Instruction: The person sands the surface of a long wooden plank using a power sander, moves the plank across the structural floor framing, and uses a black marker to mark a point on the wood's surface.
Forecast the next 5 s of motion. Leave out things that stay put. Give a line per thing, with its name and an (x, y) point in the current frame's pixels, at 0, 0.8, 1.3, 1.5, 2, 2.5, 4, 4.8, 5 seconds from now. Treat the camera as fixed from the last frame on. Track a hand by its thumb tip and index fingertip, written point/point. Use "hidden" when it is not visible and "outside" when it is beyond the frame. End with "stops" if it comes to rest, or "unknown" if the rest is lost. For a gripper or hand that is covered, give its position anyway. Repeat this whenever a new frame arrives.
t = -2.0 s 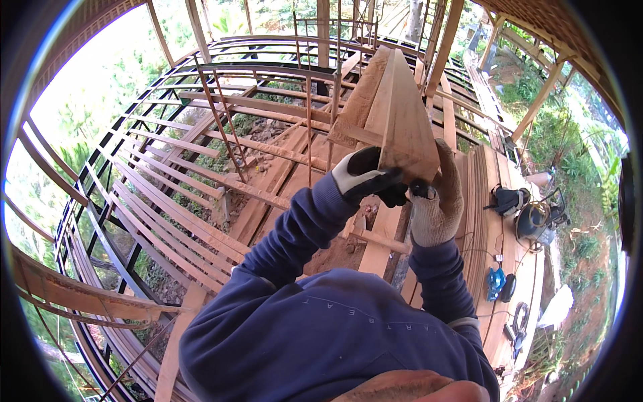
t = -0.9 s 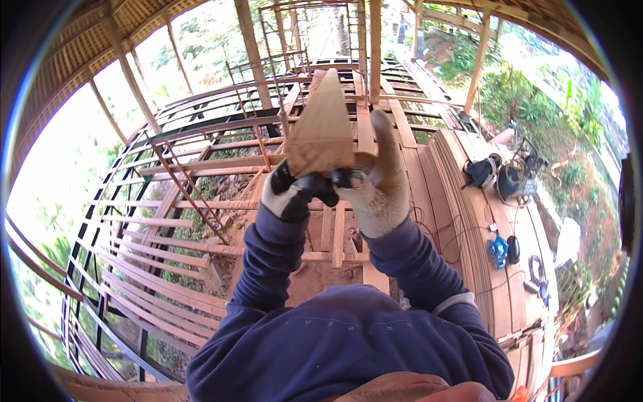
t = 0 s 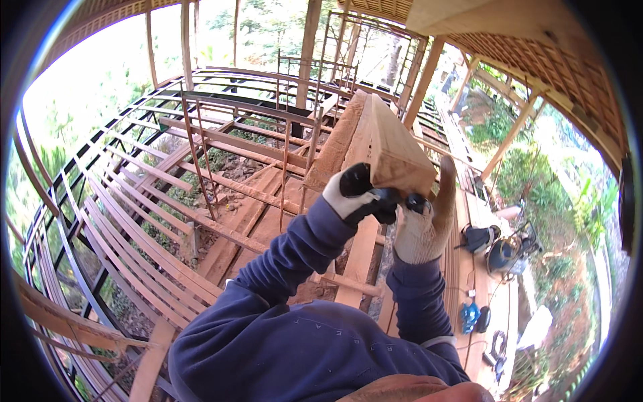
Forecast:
long wooden plank: (392, 143) (388, 143) (380, 147) (379, 157) (371, 154) (374, 154) (370, 158) stops
left hand: (381, 192)/(390, 178) (371, 203)/(381, 178) (341, 184)/(378, 183) (351, 175)/(387, 187) (347, 185)/(391, 186) (348, 188)/(390, 194) (326, 183)/(375, 177) (318, 191)/(365, 187) (320, 187)/(364, 188)
right hand: (425, 204)/(443, 162) (416, 211)/(435, 163) (403, 209)/(427, 171) (401, 221)/(417, 185) (398, 210)/(404, 175) (397, 206)/(401, 177) (371, 203)/(384, 162) (363, 200)/(371, 162) (368, 198)/(375, 160)

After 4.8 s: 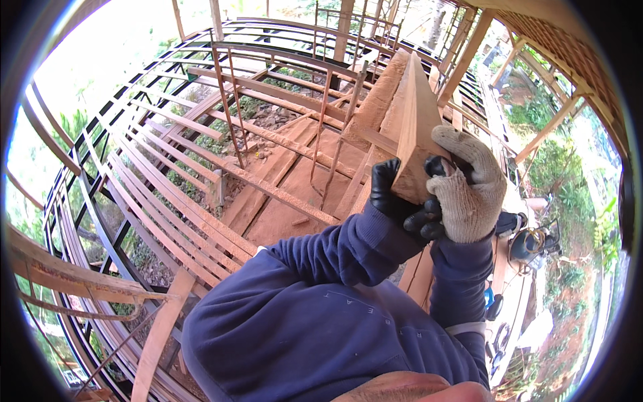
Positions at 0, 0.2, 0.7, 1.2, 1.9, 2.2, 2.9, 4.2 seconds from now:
long wooden plank: (420, 121) (422, 124) (415, 122) (413, 149) (375, 152) (371, 160) (368, 151) (366, 108)
left hand: (381, 154)/(436, 160) (383, 150)/(434, 160) (389, 148)/(438, 161) (396, 213)/(426, 231) (326, 265)/(321, 268) (317, 265)/(311, 268) (305, 242)/(289, 232) (432, 222)/(426, 221)
right hand: (435, 175)/(448, 134) (440, 173)/(453, 133) (442, 167)/(452, 129) (421, 241)/(431, 214) (374, 324)/(374, 322) (375, 375)/(374, 377) (409, 361)/(407, 360) (482, 299)/(475, 301)

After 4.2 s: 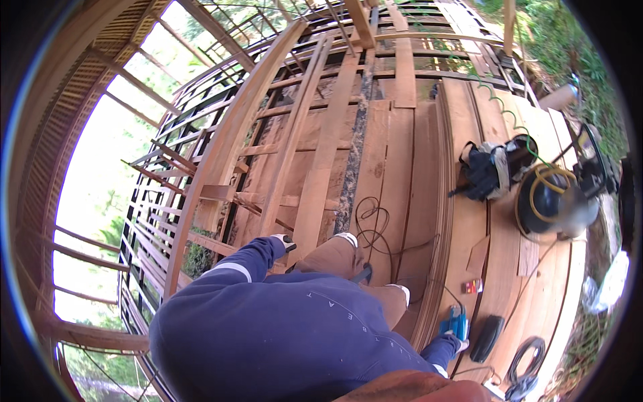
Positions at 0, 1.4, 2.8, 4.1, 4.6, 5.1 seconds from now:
blue electric planer: (455, 325) (431, 104) (277, 39) (267, 58) (251, 76) (246, 78)
black power cord: (373, 223) hidden (341, 61) (336, 83) (300, 92) (295, 92)
left hand: (300, 247)/(294, 247) (326, 139)/(327, 145) (326, 57)/(326, 60) (335, 74)/(341, 77) (252, 83)/(245, 91) (250, 90)/(245, 98)
right hand: (466, 324)/(458, 324) (433, 106)/(434, 105) (277, 32)/(277, 35) (266, 50)/(265, 54) (252, 68)/(249, 73) (249, 72)/(243, 79)

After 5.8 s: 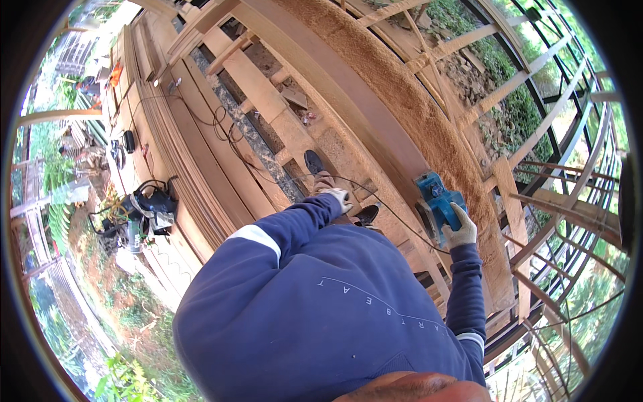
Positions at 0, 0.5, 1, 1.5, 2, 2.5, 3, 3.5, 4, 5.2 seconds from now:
blue electric planer: (439, 206) (392, 126) (330, 56) (290, 21) (343, 72) (448, 222) (437, 195) (356, 91) (426, 185) (302, 36)
black power cord: (370, 193) (335, 164) (307, 146) (282, 130) (303, 124) (367, 211) (359, 193) (333, 175) (377, 182) (296, 128)
left hand: (353, 206)/(346, 197) (311, 177)/(305, 178) (283, 176)/(279, 177) (273, 192)/(272, 196) (286, 204)/(285, 207) (320, 209)/(314, 209) (299, 199)/(297, 201) (289, 176)/(288, 176) (354, 167)/(352, 164) (267, 175)/(269, 180)
right hand: (448, 225)/(453, 204) (405, 132)/(406, 113) (336, 48)/(339, 40) (286, 7)/(286, 1) (349, 60)/(343, 49) (459, 240)/(459, 221) (446, 213)/(442, 193) (364, 97)/(359, 82) (437, 202)/(434, 181) (309, 23)/(304, 16)

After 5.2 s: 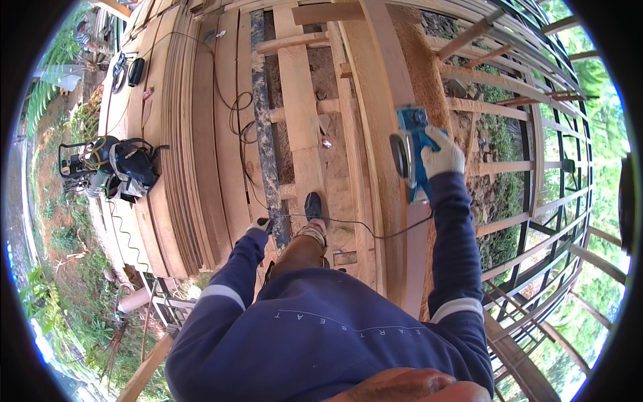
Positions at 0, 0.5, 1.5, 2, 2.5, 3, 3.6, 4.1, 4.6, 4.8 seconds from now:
blue electric planer: (413, 151) (401, 72) (409, 341) (421, 318) (424, 263) (419, 261) (408, 354) (416, 313) (422, 242) (423, 221)
black power cord: (337, 220) (325, 178) (377, 346) (389, 332) (380, 308) (388, 295) (362, 337) (388, 340) (396, 298) (379, 277)
left hand: (272, 221)/(271, 224) (255, 238)/(255, 240) (399, 330)/(407, 316) (408, 300)/(415, 283) (415, 240)/(427, 219) (376, 291)/(379, 270) (354, 333)/(352, 317) (379, 325)/(381, 307) (380, 307)/(377, 299) (356, 281)/(353, 274)
right hand: (431, 146)/(430, 130) (408, 50)/(408, 44) (407, 354)/(414, 344) (414, 328)/(419, 316) (421, 275)/(425, 257) (422, 270)/(426, 252) (408, 366)/(413, 357) (425, 324)/(428, 311) (438, 248)/(440, 233) (442, 224)/(443, 208)

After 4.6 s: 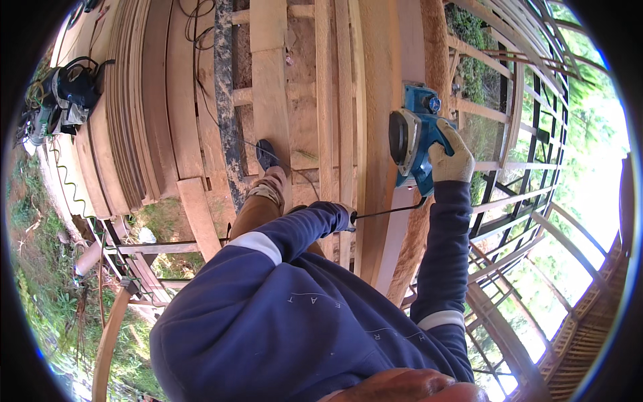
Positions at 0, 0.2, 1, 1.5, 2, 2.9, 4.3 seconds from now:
blue electric planer: (418, 137) (420, 110) (410, 3) outside hidden outside outside
black power cord: (377, 213) (356, 185) (292, 82) outside outside outside outside
left hand: (352, 230)/(348, 220) (322, 195)/(319, 188) (212, 114)/(207, 119) (204, 42)/(202, 47) outside (215, 4)/(211, 7) (199, 40)/(199, 40)
right hand: (439, 146)/(440, 128) (444, 115)/(445, 98) outside outside unknown

